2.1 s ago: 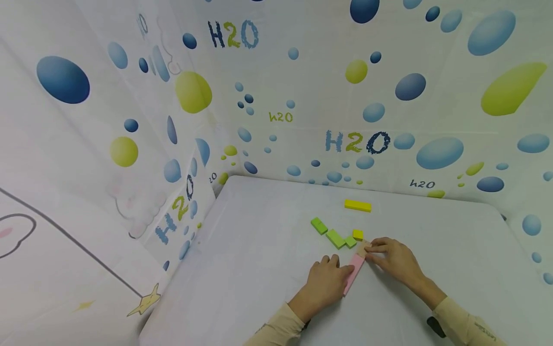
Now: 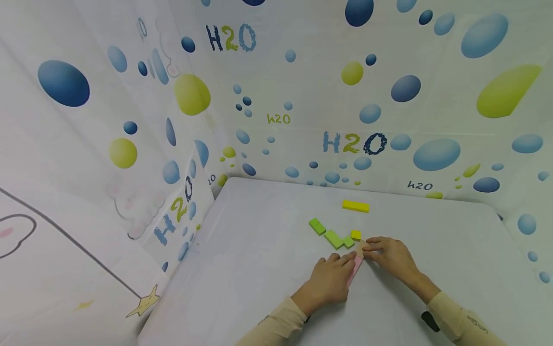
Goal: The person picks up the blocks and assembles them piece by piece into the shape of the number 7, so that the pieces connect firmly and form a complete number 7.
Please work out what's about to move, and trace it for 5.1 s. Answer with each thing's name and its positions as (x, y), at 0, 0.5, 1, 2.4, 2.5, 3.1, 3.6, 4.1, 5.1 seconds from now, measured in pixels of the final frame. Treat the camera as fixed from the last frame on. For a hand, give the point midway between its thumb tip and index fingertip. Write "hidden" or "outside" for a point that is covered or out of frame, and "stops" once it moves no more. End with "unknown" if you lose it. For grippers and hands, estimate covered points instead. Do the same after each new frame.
long yellow block: (356, 206) (356, 206) (356, 206) (354, 207) (354, 208) (357, 210) (365, 208) (368, 211) (371, 215)
right hand: (359, 251) (362, 240) (365, 220) (352, 207) (353, 208) (353, 211) (360, 209) (363, 210) (365, 213)

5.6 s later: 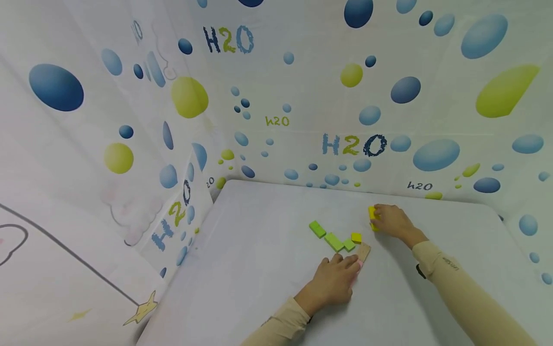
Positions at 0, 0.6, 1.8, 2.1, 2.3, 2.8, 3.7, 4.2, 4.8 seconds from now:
long yellow block: (373, 218) (375, 222) (373, 228) (373, 229) (373, 230) (371, 231) stops
right hand: (366, 218) (367, 218) (366, 224) (366, 225) (365, 227) (364, 228) stops

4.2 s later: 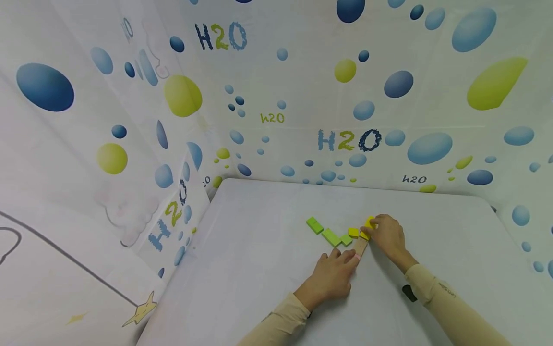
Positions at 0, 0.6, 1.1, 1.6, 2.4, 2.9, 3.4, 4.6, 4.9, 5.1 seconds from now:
long pink block: (356, 261) (357, 261) (357, 261) (357, 260) (357, 260) (357, 261) (356, 263) (351, 270) stops
natural wood block: (360, 246) (360, 246) (360, 246) (360, 246) (360, 246) (360, 247) (359, 249) (355, 256) stops
long yellow block: (367, 228) (367, 228) (367, 228) (367, 229) (368, 229) (367, 230) (367, 231) (363, 237) stops
left hand: (346, 268) (345, 269) (346, 269) (345, 269) (346, 268) (345, 270) (345, 272) (339, 279) stops
right hand: (361, 225) (360, 226) (360, 226) (361, 226) (360, 226) (360, 227) (359, 229) (356, 235) stops

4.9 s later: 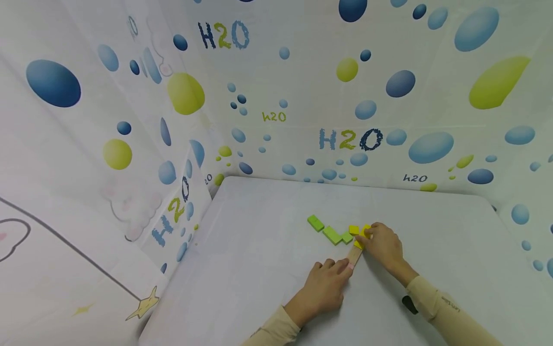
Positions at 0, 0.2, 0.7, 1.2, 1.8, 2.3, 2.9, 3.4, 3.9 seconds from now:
small yellow cube: (354, 230) (354, 230) (354, 230) (352, 229) (351, 227) (350, 224) (352, 221) (355, 219) (357, 217)
right hand: (355, 236) (355, 235) (358, 232) (347, 228) (344, 226) (345, 223) (345, 221) (348, 218) (350, 217)

